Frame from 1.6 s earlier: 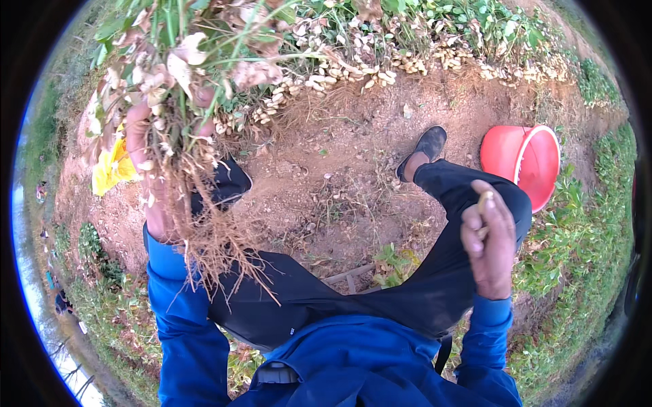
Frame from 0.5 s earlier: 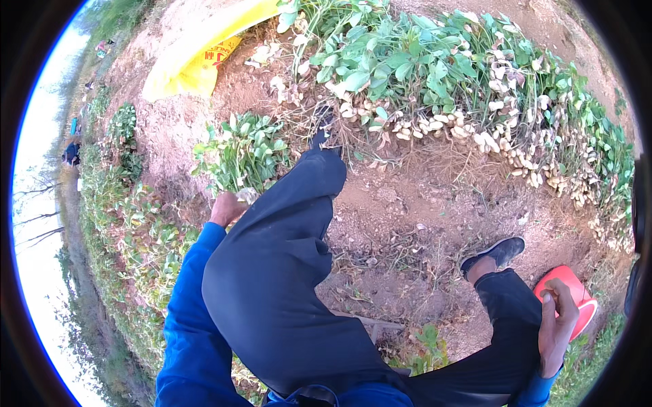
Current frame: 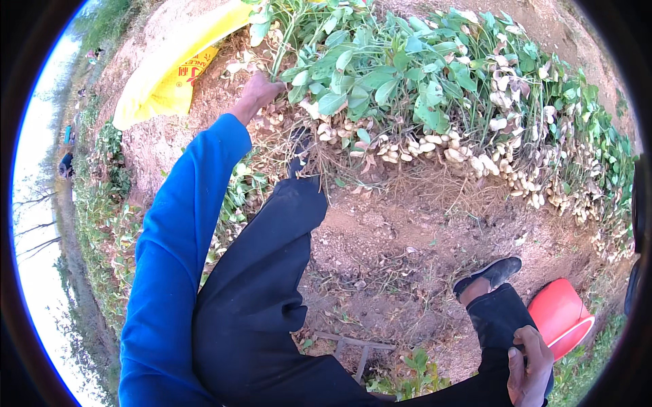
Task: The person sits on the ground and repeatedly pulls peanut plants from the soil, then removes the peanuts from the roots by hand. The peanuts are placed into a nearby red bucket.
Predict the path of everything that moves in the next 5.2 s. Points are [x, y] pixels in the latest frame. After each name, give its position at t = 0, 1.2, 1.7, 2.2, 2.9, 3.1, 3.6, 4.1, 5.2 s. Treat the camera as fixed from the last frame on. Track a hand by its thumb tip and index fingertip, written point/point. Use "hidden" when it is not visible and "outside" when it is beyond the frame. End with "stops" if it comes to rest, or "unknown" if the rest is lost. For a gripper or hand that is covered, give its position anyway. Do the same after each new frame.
leafy peanut plant with pods: [280, 56] [508, 237] [500, 262] [470, 205] [488, 233] [482, 229] [465, 205] [482, 212] [469, 245]
handful of peanuts: hidden hidden hidden hidden hidden hidden [502, 374] [508, 382] [509, 361]
left hand: [284, 85]/[265, 84] [576, 326]/[546, 295] [557, 353]/[541, 298] [560, 295]/[557, 278] [564, 267]/[552, 269] [525, 279]/[551, 251] [551, 268]/[504, 287] [575, 306]/[589, 281] [512, 359]/[546, 301]
right hand: [517, 347]/[522, 329] [541, 349]/[534, 309] [512, 376]/[535, 347] [593, 352]/[598, 329] [488, 378]/[537, 363] [494, 371]/[521, 357] [493, 378]/[484, 382] [494, 390]/[481, 401] [483, 374]/[482, 345]

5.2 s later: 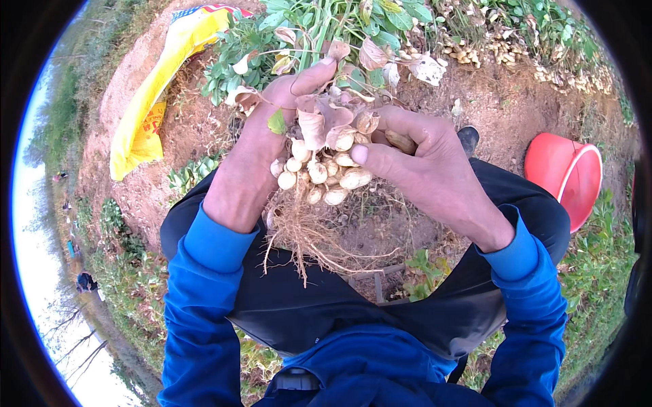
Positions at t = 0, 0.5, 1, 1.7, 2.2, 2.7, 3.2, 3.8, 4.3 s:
leafy peanut plant with pods: [318, 97] [321, 106] [311, 99] [329, 109] [335, 113] [330, 114] [336, 117] [336, 125] [336, 125]
handful of peanuts: [399, 140] [404, 156] [407, 154] [405, 150] [406, 162] [410, 159] [409, 175] [408, 159] [388, 185]
left hand: [332, 106]/[348, 67] [325, 95]/[345, 86] [306, 74]/[331, 64] [344, 79]/[358, 74] [333, 83]/[355, 82] [298, 85]/[327, 75] [340, 87]/[359, 81] [306, 82]/[342, 100] [316, 72]/[338, 120]
right hand: [358, 153]/[350, 137] [387, 153]/[408, 153] [371, 165]/[367, 142] [360, 150]/[366, 132] [379, 128]/[373, 142] [378, 165]/[372, 148] [382, 172]/[402, 169] [379, 159]/[392, 158] [379, 136]/[379, 181]

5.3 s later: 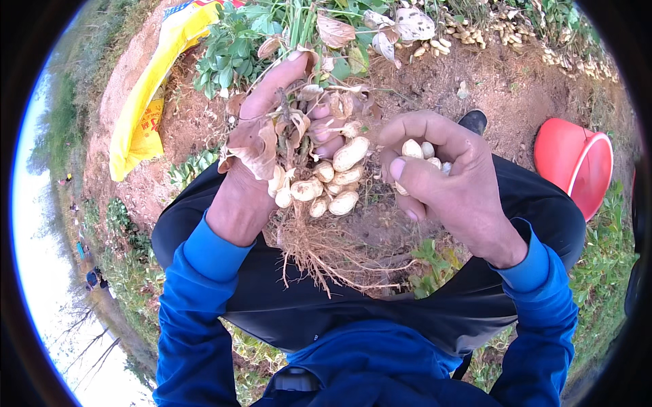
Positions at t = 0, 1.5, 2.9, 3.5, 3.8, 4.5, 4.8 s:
leafy peanut plant with pods: [304, 102] [333, 88] [304, 167] [299, 153] [322, 141] [330, 129] [338, 152]
handful of peanuts: [420, 159] [598, 198] hidden hidden hidden hidden hidden
handful of peanuts: hidden hidden [404, 189] [446, 199] [424, 195] [438, 199] [436, 200]
left hand: [280, 64]/[320, 80] [313, 56]/[316, 89] [298, 157]/[342, 103] [269, 131]/[334, 97] [326, 101]/[365, 107] [339, 117]/[363, 123] [332, 112]/[353, 117]
right hand: [395, 164]/[386, 142] [625, 181]/[631, 180] [346, 241]/[345, 232] [362, 228]/[356, 210] [358, 221]/[346, 194] [398, 226]/[386, 236] [375, 215]/[365, 192]

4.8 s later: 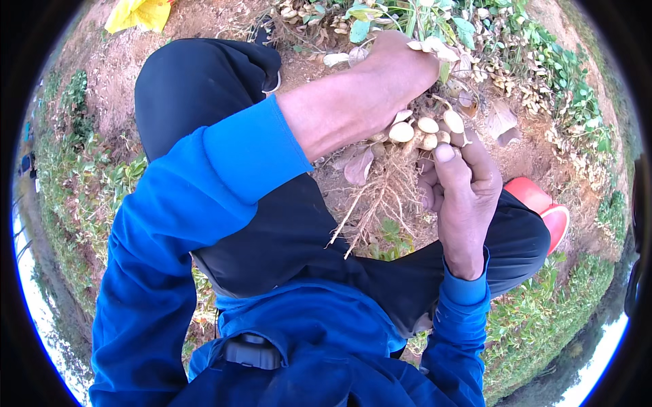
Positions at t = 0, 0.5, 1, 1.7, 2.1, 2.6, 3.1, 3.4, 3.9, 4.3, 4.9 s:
leafy peanut plant with pods: [420, 81] [414, 78] [405, 66] [393, 77] [403, 72] [400, 58] [417, 61] [438, 69] [433, 76] [435, 84] [418, 52]
handful of peanuts: [450, 173] [442, 175] [524, 184] [395, 155] [435, 169] [553, 203] [546, 231] hidden hidden hidden hidden
left hand: [431, 51]/[433, 68] [460, 69]/[460, 81] [420, 55]/[423, 68] [428, 69]/[421, 73] [431, 63]/[435, 71] [421, 38]/[434, 55] [421, 31]/[439, 41] [440, 27]/[470, 61] [434, 42]/[452, 68] [448, 43]/[474, 83] [430, 6]/[471, 49]
right hand: [439, 146]/[430, 125] [406, 164]/[414, 132] [520, 167]/[512, 141] [389, 152]/[406, 128] [430, 142]/[449, 132] [566, 190]/[565, 188] [579, 241]/[585, 248] [496, 192]/[511, 159] [427, 150]/[459, 111] [446, 148]/[459, 128] [477, 138]/[436, 125]

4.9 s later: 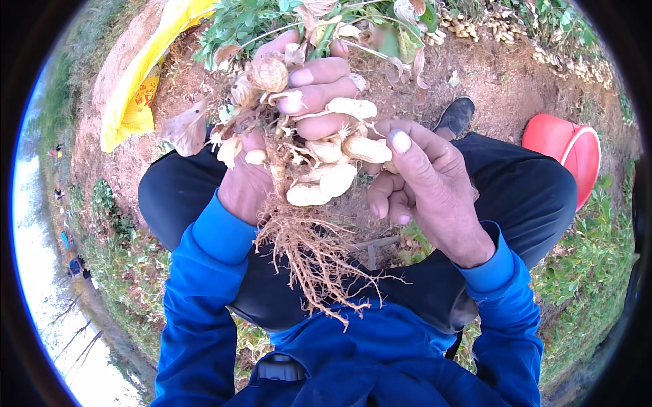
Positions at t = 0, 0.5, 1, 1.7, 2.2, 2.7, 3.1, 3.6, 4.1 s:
leafy peanut plant with pods: [295, 92] [307, 96] [314, 99] [326, 108] [313, 102] [324, 112] [323, 122] [297, 97] [308, 114]
handful of peanuts: hidden [392, 164] [380, 170] [428, 166] [402, 175] [389, 185] [418, 180] [391, 190] [377, 191]
left hand: [287, 36]/[340, 49] [306, 38]/[363, 58] [308, 42]/[353, 61] [322, 46]/[337, 85] [311, 42]/[327, 92] [325, 59]/[361, 82] [323, 69]/[375, 84] [298, 31]/[346, 52] [311, 31]/[376, 63]
right hand: [395, 134]/[368, 135] [356, 174]/[360, 143] [378, 142]/[363, 148] [392, 157]/[397, 139] [367, 191]/[372, 165] [352, 188]/[357, 165] [380, 192]/[379, 196] [355, 188]/[347, 182] [369, 186]/[340, 170]

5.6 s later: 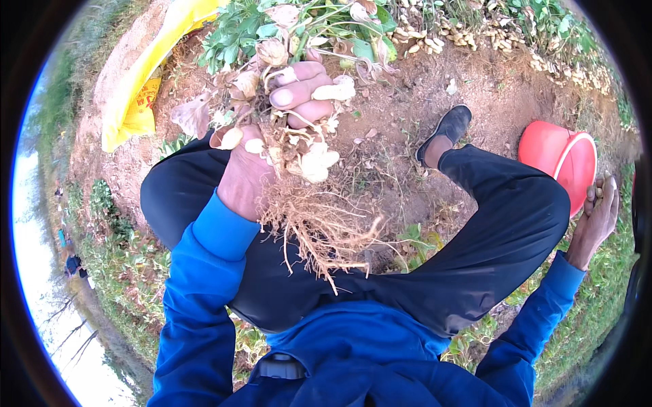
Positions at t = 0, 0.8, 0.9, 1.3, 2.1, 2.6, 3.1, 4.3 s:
leafy peanut plant with pods: [285, 92] [325, 71] [325, 72] [364, 59] [325, 74] [316, 79] [332, 86] [338, 95]
handful of peanuts: hidden hidden hidden hidden hidden hidden [362, 151] [385, 148]
left hand: [279, 54]/[283, 68] [331, 34]/[364, 30] [339, 34]/[369, 29] [318, 27]/[350, 25] [334, 47]/[350, 49] [334, 67]/[334, 72] [349, 89]/[344, 90] [342, 95]/[333, 103]
right hand: [611, 181]/[605, 175] [384, 163]/[418, 85] [386, 163]/[413, 91] [472, 118]/[420, 100] [409, 143]/[394, 135] [356, 172]/[359, 101] [358, 168]/[355, 132] [365, 157]/[365, 152]

